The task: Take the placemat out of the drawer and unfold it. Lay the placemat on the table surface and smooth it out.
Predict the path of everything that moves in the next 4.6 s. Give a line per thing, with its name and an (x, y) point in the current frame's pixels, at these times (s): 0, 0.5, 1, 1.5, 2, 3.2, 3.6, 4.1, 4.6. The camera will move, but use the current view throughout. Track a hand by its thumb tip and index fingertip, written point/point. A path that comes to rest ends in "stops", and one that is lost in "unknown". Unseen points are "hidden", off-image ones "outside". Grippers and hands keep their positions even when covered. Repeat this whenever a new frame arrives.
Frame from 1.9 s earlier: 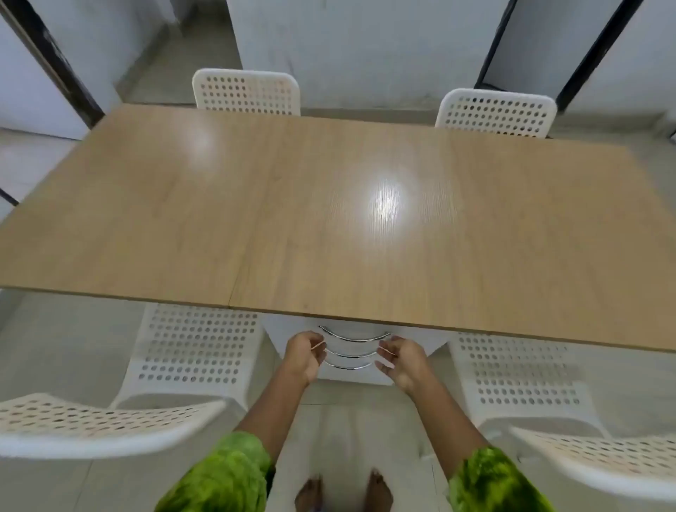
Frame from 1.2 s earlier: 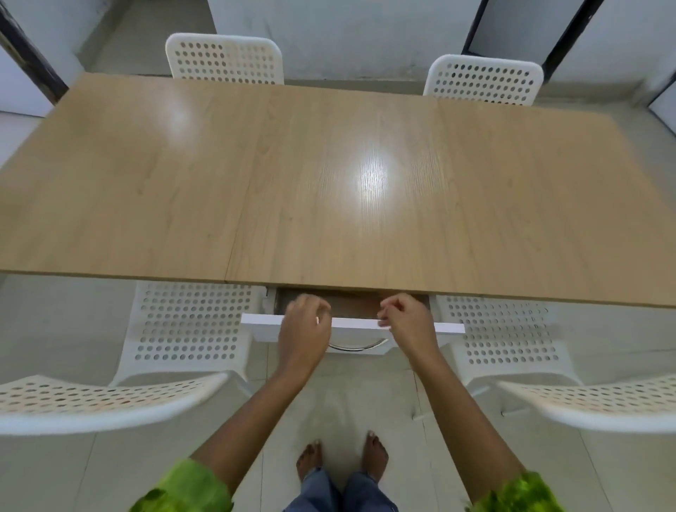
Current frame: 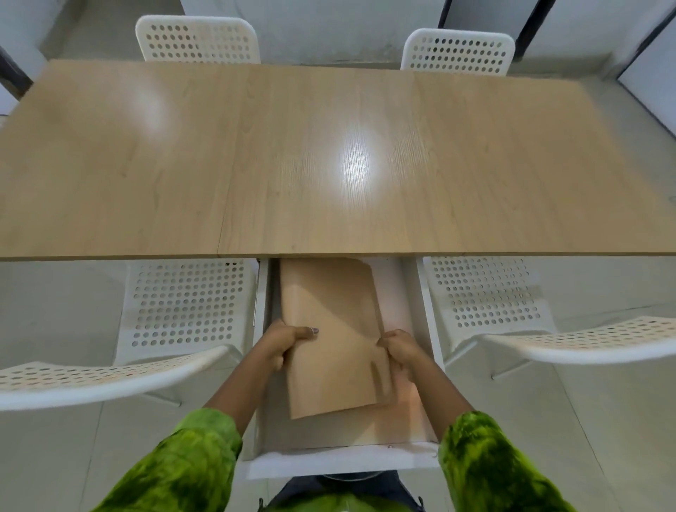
tan placemat: hidden hidden hidden (314, 150) (316, 160) (318, 166) (322, 151) (315, 138) (435, 170)
stack of tan placemats: (334, 338) (337, 342) (368, 233) (323, 172) (324, 195) (232, 189) stops
left hand: (321, 334)/(302, 327) (328, 390)/(326, 369) (416, 227)/(380, 223) (277, 222)/(280, 208) (291, 235)/(293, 227) (270, 208)/(269, 216) (308, 191)/(310, 197) (281, 175)/(288, 154) (363, 161)/(375, 141)
right hand: (377, 342)/(380, 340) (411, 330)/(393, 323) (428, 206)/(421, 199) (367, 51)/(361, 66) (348, 97)/(322, 67) (314, 233)/(316, 222) (320, 200)/(323, 221) (402, 138)/(388, 141) (554, 159)/(550, 178)

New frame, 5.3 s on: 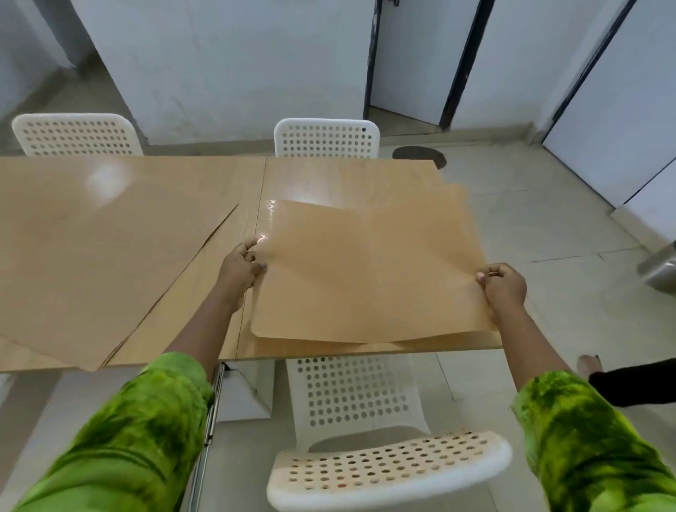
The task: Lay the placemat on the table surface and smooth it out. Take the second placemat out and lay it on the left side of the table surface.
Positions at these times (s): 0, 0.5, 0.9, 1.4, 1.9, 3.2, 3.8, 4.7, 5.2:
tan placemat: (370, 272) (378, 290) (363, 290) (366, 289) (365, 290) (356, 284) stops
tan placemat: (95, 269) (95, 269) (95, 269) (95, 269) (95, 269) (95, 269) (95, 269) (95, 269) (178, 248)
left hand: (264, 269)/(263, 241) (319, 333)/(309, 304) (313, 338)/(301, 309) (308, 334)/(300, 304) (312, 334)/(296, 304) (366, 307)/(357, 283) (326, 293)/(311, 272) outside outside
right hand: (480, 278)/(478, 272) (434, 325)/(440, 307) (430, 320)/(434, 298) (427, 321)/(433, 300) (427, 322)/(433, 302) (378, 298)/(388, 276) (413, 292)/(423, 272) (72, 399)/(37, 407) (75, 357)/(77, 348)

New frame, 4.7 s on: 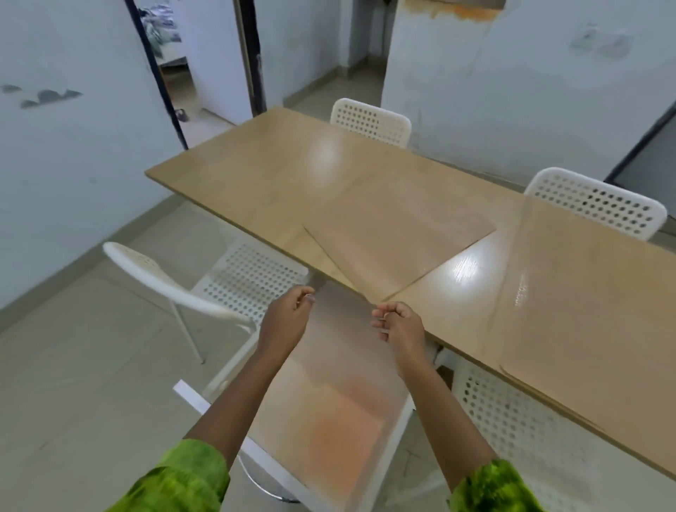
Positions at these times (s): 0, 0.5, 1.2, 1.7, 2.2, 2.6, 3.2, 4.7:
tan placemat: (399, 232) (391, 222) (354, 207) (338, 215) (242, 164) (195, 139) (231, 173) (229, 173)
left hand: (308, 296)/(313, 293) (316, 262)/(320, 264) (307, 232)/(313, 241) (303, 236)/(316, 222) (169, 152)/(185, 146) (131, 123)/(144, 112) (173, 165)/(180, 153) (173, 169)/(179, 167)
right hand: (389, 318)/(377, 312) (368, 287)/(365, 280) (380, 257)/(378, 251) (332, 243)/(331, 256) (334, 216)/(360, 224) (276, 191)/(271, 184) (289, 208)/(293, 211) (283, 215)/(294, 210)

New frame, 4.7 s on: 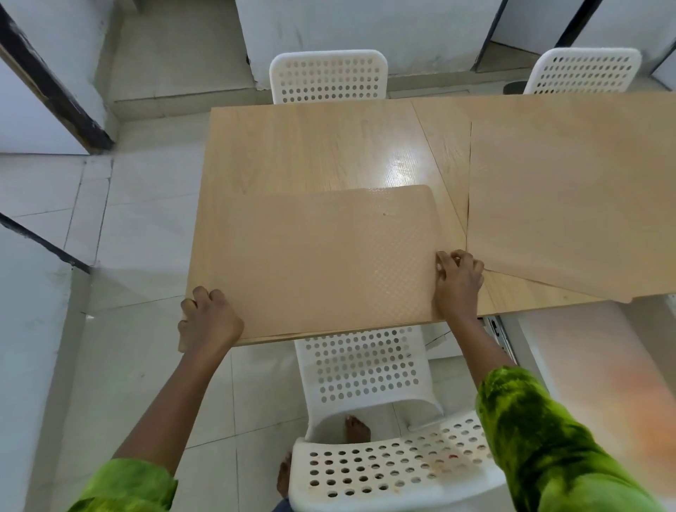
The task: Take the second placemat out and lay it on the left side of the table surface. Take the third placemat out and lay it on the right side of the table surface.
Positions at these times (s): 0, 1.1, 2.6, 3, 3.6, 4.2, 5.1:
tan placemat: (565, 206) (565, 206) (565, 206) (565, 206) (538, 214) (547, 211) (550, 208)
left hand: (220, 312)/(214, 301) (297, 232)/(290, 209) (294, 273)/(275, 245) (448, 250)/(447, 244) (502, 248)/(496, 243) (525, 207)/(505, 217) (564, 254)/(517, 234)
right hand: (444, 270)/(441, 254) (345, 219)/(354, 197) (432, 258)/(442, 240) (548, 270)/(527, 255) (552, 276)/(543, 269) (508, 268)/(531, 261) (572, 232)/(576, 252)

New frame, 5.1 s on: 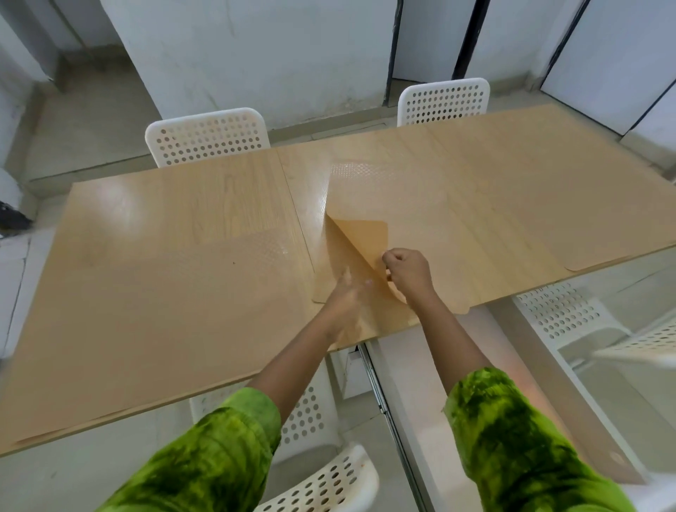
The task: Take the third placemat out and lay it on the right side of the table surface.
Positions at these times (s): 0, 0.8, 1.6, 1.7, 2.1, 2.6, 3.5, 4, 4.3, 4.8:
tan placemat: (393, 232) (290, 228) outside outside outside outside (104, 126) (149, 99) (166, 104) (164, 125)
left hand: (374, 281)/(346, 266) (206, 261)/(204, 223) outside outside outside outside (16, 65)/(17, 58) (113, 32)/(116, 29) (166, 40)/(170, 36) (228, 82)/(227, 80)
right hand: (384, 258)/(386, 277) (366, 219)/(356, 211) (17, 331)/(0, 333) (1, 324)/outside (2, 247)/outside (5, 200)/outside (134, 127)/(123, 119) (146, 124)/(135, 115) (140, 138)/(123, 129) (102, 179)/(86, 169)

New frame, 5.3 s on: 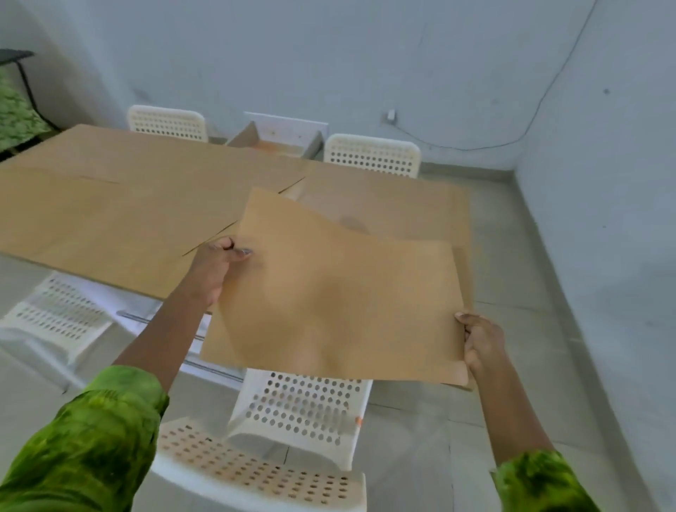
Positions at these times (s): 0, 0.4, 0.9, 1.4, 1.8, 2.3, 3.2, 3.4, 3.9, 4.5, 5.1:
left hand: (252, 257)/(257, 248) (263, 258)/(266, 251) (280, 283)/(266, 251) (285, 285)/(282, 258) (287, 274)/(287, 250) (289, 272)/(289, 248) (290, 270)/(290, 247) (292, 266)/(289, 246) (347, 253)/(347, 237) (313, 246)/(311, 227) (302, 283)/(301, 263)
right hand: (452, 319)/(458, 315) (454, 324)/(456, 317) (412, 323)/(425, 309) (395, 319)/(418, 306) (392, 316)/(418, 305) (396, 315)/(421, 303) (419, 313)/(428, 310) (419, 312)/(430, 307) (355, 252)/(363, 238) (405, 268)/(425, 259) (400, 316)/(419, 301)

